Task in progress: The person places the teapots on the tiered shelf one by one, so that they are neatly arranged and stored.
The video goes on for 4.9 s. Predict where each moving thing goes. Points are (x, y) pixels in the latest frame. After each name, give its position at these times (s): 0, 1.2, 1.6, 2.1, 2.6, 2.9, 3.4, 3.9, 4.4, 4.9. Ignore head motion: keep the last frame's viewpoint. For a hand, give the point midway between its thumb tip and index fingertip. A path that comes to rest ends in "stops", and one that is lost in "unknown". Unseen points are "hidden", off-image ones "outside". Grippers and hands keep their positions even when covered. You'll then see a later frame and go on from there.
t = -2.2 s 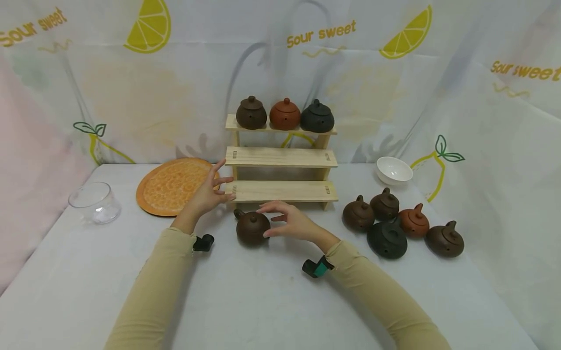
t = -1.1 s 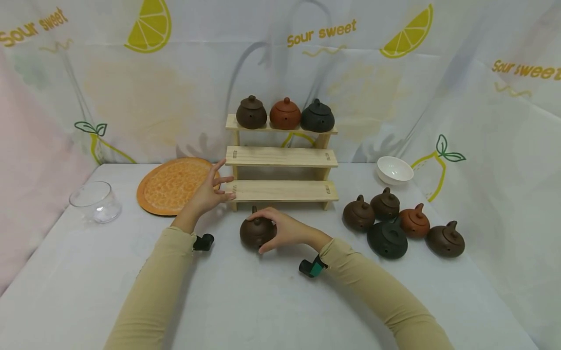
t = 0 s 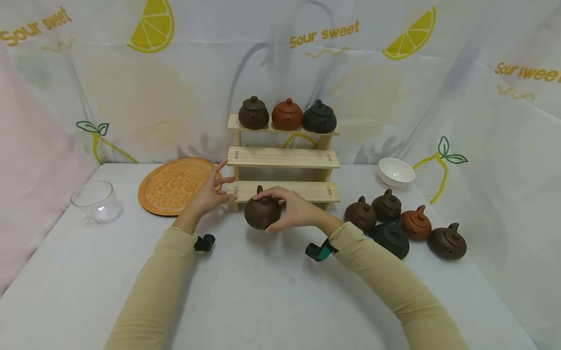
brown clay teapot: (262, 211) (255, 162) (256, 155) stops
right hand: (255, 215) (246, 162) (245, 153) (248, 151) (249, 149) (252, 151) (258, 164) (274, 180) (300, 192) (328, 204)

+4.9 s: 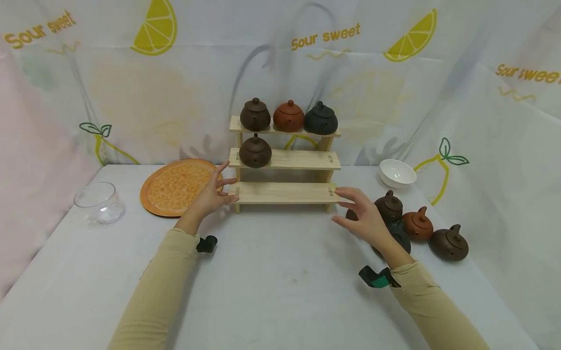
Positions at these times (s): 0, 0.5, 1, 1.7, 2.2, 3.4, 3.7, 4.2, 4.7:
dark green clay teapot: (395, 238) (395, 238) (395, 238) (390, 242) (389, 242) (383, 242) (376, 236) (359, 219) (340, 197)
right hand: (329, 205) (358, 218) (379, 227) (387, 239) (383, 241) (377, 240) (369, 234) (351, 218) (332, 195)

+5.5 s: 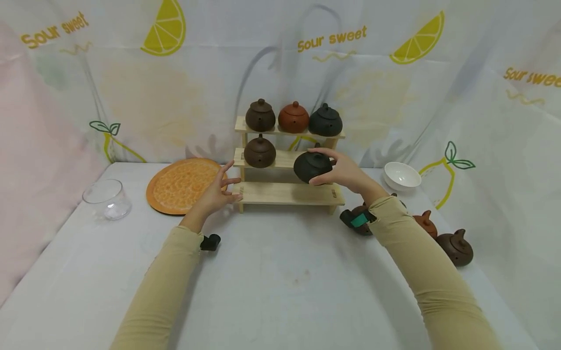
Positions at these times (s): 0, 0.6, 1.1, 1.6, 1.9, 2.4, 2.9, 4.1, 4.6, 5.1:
dark green clay teapot: (313, 167) (298, 161) (295, 158) stops
right hand: (305, 165) (287, 159) (287, 155) (288, 156) (288, 156) (286, 157) (287, 157) (321, 175) (339, 190) (356, 208)

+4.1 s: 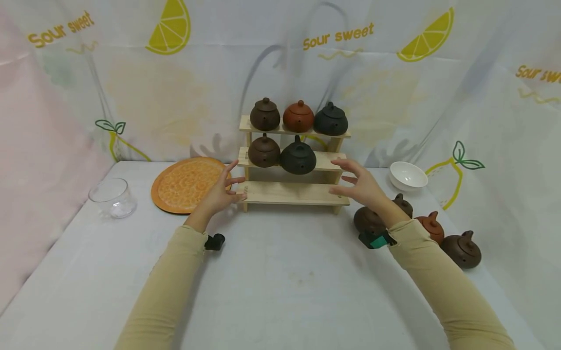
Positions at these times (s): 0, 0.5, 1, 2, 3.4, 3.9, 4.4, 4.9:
brown clay teapot: (369, 221) (369, 221) (369, 221) (369, 221) (365, 195) (351, 177) (339, 164) (334, 156)
right hand: (327, 175) (344, 191) (361, 209) (363, 219) (360, 192) (346, 175) (333, 162) (333, 154)

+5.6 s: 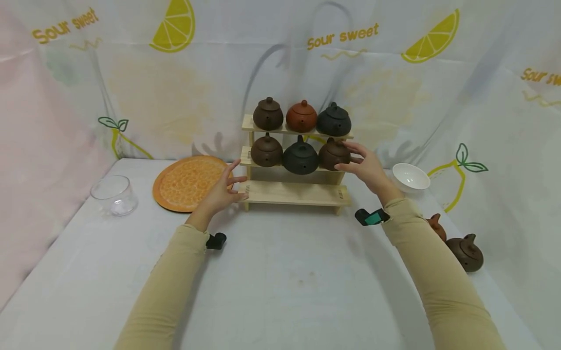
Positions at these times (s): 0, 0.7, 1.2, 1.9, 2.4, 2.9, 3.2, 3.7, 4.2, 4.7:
dark brown clay teapot with knob lid: (398, 217) (398, 217) (398, 217) (398, 217) (401, 215) (398, 215) (397, 215) (392, 211) (391, 214) (376, 207)
right hand: (335, 153) (352, 169) (371, 185) (390, 202) (396, 209) (394, 214) (391, 212) (382, 210) (383, 209) (371, 204)

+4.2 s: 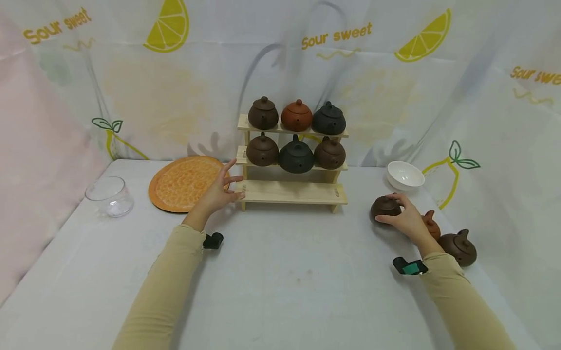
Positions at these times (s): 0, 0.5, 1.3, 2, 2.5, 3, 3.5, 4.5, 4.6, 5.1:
dark brown clay teapot with knob lid: (386, 211) (371, 205) (332, 204) (294, 201) (276, 196) (265, 189) stops
right hand: (378, 207) (366, 202) (327, 203) (289, 201) (269, 195) (260, 186) (259, 186) (288, 199) (293, 201) (322, 205)

